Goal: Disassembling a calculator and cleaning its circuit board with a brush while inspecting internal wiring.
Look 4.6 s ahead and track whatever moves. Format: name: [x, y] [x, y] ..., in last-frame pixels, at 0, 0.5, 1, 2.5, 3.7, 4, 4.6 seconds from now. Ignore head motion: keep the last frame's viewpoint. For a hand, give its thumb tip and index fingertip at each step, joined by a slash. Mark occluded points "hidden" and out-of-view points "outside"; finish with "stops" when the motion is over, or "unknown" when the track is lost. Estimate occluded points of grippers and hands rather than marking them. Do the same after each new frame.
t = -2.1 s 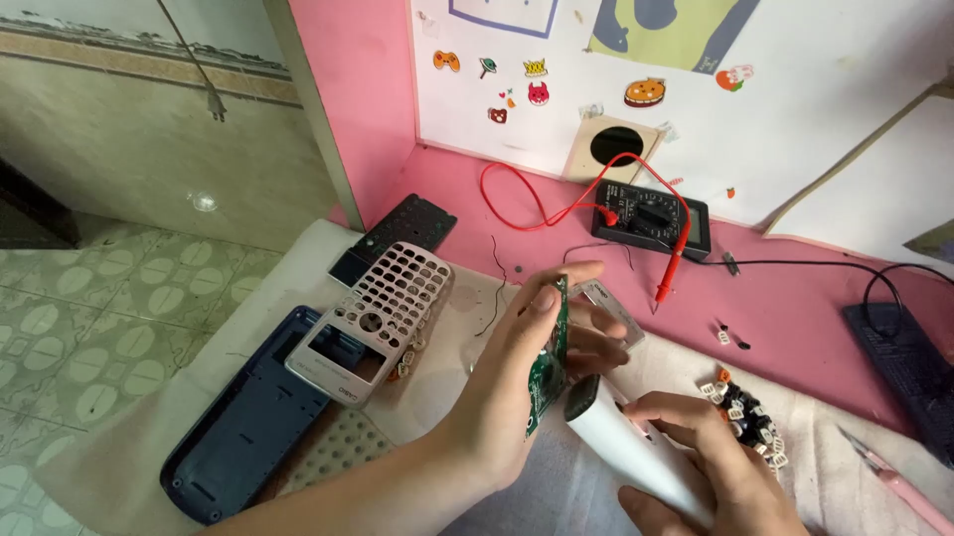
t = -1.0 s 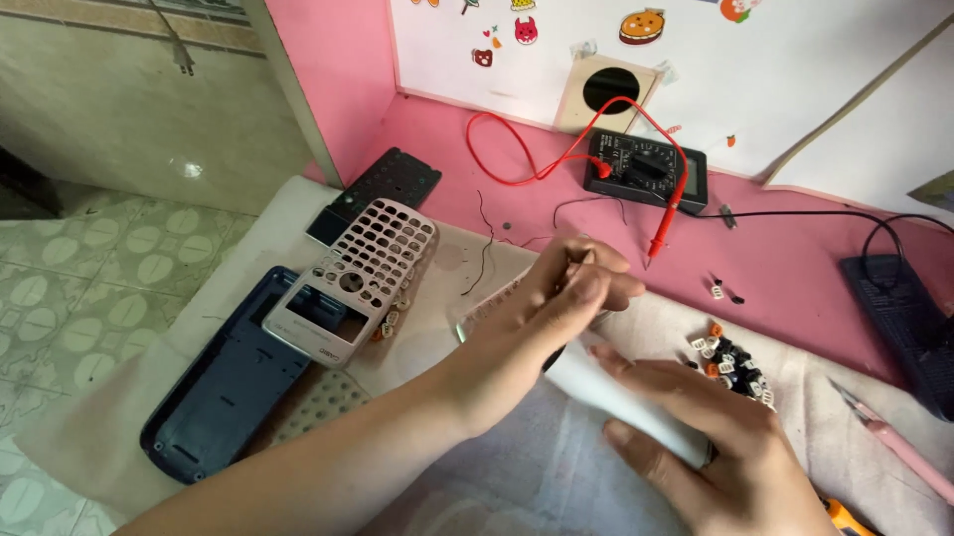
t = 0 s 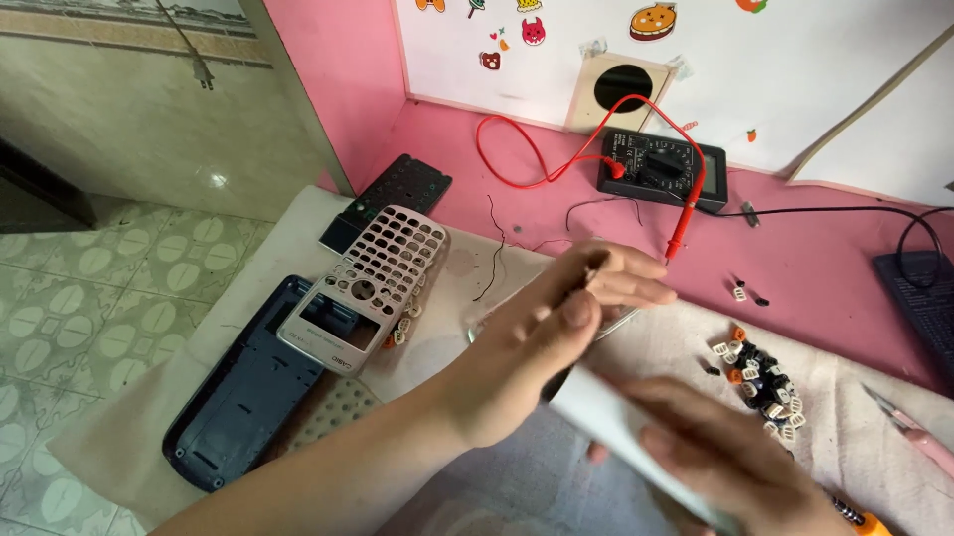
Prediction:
green circuit board: [587, 283] [582, 275] [570, 263] [540, 311] hidden hidden [569, 281]
white cleaning brush: [634, 444] [629, 437] [613, 445] [629, 372] [607, 404] [612, 388] [639, 421]
left hand: [586, 304]/[655, 278] [585, 309]/[646, 270] [558, 279]/[632, 262] [519, 271]/[605, 270] [556, 281]/[617, 284] [552, 280]/[613, 273] [547, 300]/[620, 270]
right hand: [643, 440]/[591, 398] [635, 427]/[581, 384] [620, 444]/[570, 392] [634, 391]/[598, 350] [651, 421]/[608, 364] [605, 400]/[596, 358] [651, 424]/[616, 377]

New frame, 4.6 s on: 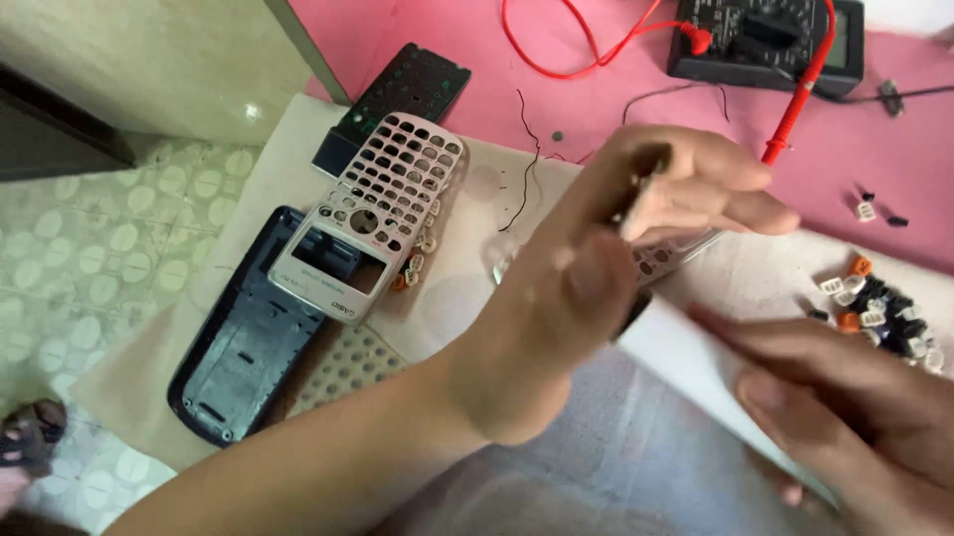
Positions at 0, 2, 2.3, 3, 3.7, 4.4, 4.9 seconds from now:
green circuit board: [641, 201] [625, 216] [624, 219] [601, 228] [589, 245] [652, 262] hidden
white cleaning brush: [718, 390] hidden hidden [665, 396] [661, 407] [689, 451] [669, 482]
left hand: [600, 242]/[731, 178] [615, 175]/[707, 161] [616, 181]/[698, 170] [570, 179]/[685, 163] [572, 234]/[677, 186] [627, 251]/[725, 255] [697, 321]/[730, 325]

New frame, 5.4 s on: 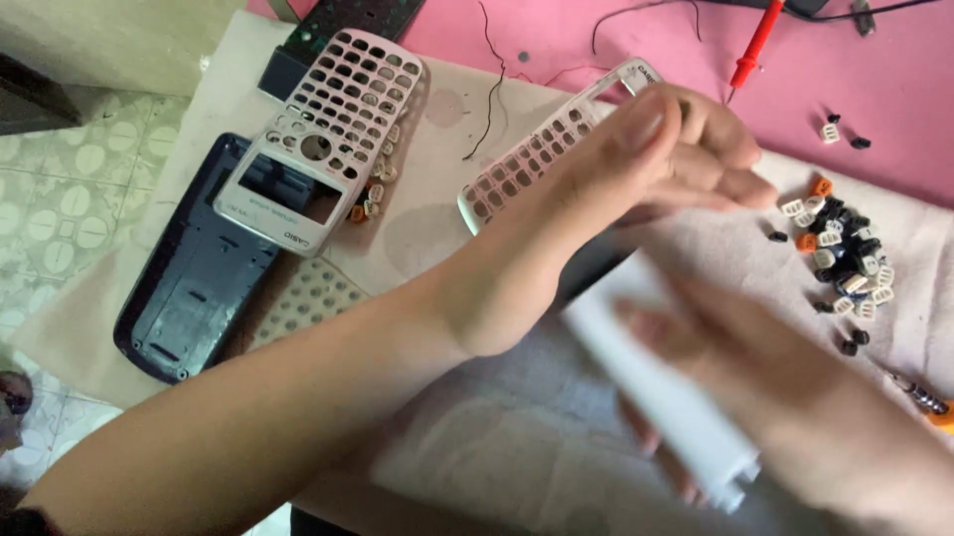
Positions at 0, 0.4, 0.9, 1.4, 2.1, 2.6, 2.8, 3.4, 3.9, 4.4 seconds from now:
green circuit board: hidden hidden hidden hidden [581, 183] [569, 156] [571, 177] [610, 174] [607, 175] [597, 167]
white cleaning brush: [660, 372] [681, 354] [652, 381] [644, 375] [648, 308] [618, 341] [643, 307] [679, 284] [687, 297] [676, 348]
left hand: [643, 129]/[744, 182] [642, 96]/[741, 161] [682, 117]/[738, 178] [708, 103]/[743, 182] [541, 52]/[683, 133] [481, 50]/[648, 122] [513, 63]/[650, 119] [616, 96]/[716, 122] [607, 75]/[700, 122] [564, 28]/[748, 54]
right hand: [624, 313]/[584, 319] [669, 281]/[631, 307] [631, 322]/[579, 285] [623, 342]/[593, 312] [628, 344]/[633, 259] [599, 371]/[604, 272] [608, 352]/[623, 270] [641, 307]/[669, 197] [665, 307]/[663, 239] [654, 316]/[600, 240]

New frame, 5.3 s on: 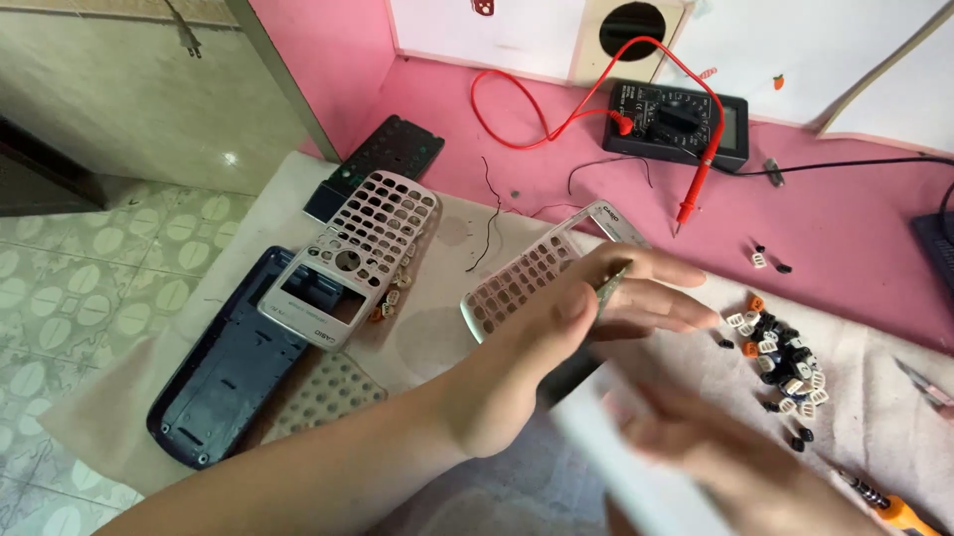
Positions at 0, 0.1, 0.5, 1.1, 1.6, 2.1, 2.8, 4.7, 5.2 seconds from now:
green circuit board: [604, 298] [607, 296] [611, 284] [606, 288] [595, 301] [592, 313] [624, 353] [615, 521] [615, 521]
white cleaning brush: [634, 459] [648, 457] [657, 446] [639, 460] [679, 423] [672, 415] outside hidden hidden
left hand: [583, 295]/[693, 288] [588, 293]/[696, 289] [593, 289]/[687, 303] [592, 278]/[682, 295] [565, 267]/[691, 280] [560, 247]/[691, 275] [519, 190]/[730, 265] [528, 360]/[527, 323] [486, 204]/[487, 224]
right hand: [655, 399]/[609, 405] [653, 398]/[605, 410] [627, 403]/[587, 388] [626, 420]/[600, 438] [661, 387]/[630, 390] [657, 385]/[598, 362] outside unknown

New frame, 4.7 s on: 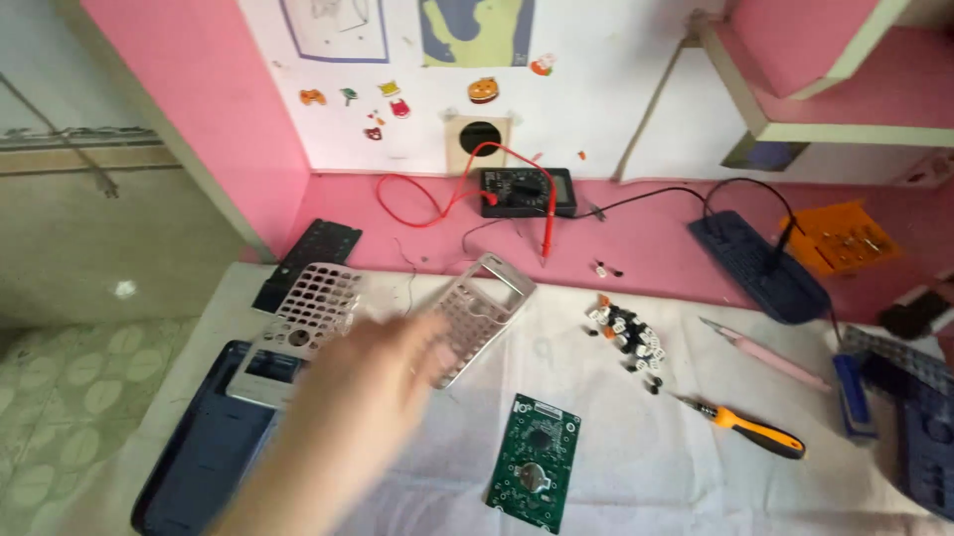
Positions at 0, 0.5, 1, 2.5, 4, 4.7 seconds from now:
green circuit board: [534, 463] [534, 463] [534, 463] [534, 463] [542, 456] [569, 296]
pale pink calculator faceplate: [474, 316] [474, 316] [466, 331] [418, 273] stops
thin black wire: [411, 275] hidden hidden outside [438, 396] hidden
thin red wire: hidden hidden hidden [571, 531] [674, 450] [680, 233]
left hand: [440, 357]/[436, 334] [397, 268]/[401, 281] [422, 315]/[438, 304] [547, 532]/[557, 517] [560, 486]/[517, 422] [624, 297]/[633, 290]

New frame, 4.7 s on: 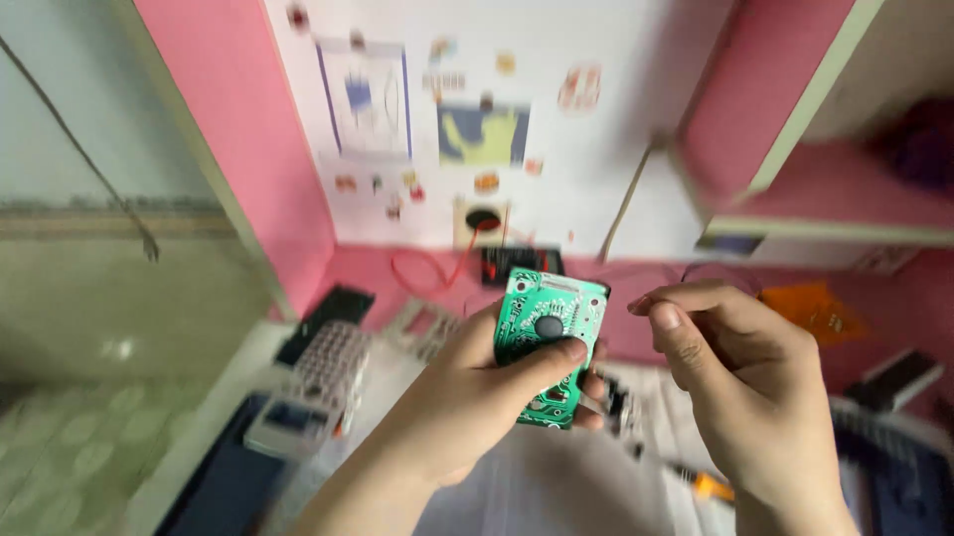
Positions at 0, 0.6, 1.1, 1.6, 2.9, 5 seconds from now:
green circuit board: [549, 347] [572, 200] [586, 211] [596, 223] [652, 185] [547, 518]
thin red wire: [629, 302] [708, 177] [681, 206] [659, 248] [676, 227] hidden
left hand: [582, 345]/[592, 341] [621, 208]/[655, 66] [625, 225]/[634, 59] [623, 240]/[646, 60] [606, 167]/[708, 149] [438, 422]/[453, 390]
right hand: [659, 313]/[642, 315] [725, 181]/[735, 174] [690, 208]/[706, 196] [675, 249]/[669, 232] [645, 278]/[711, 240] unknown

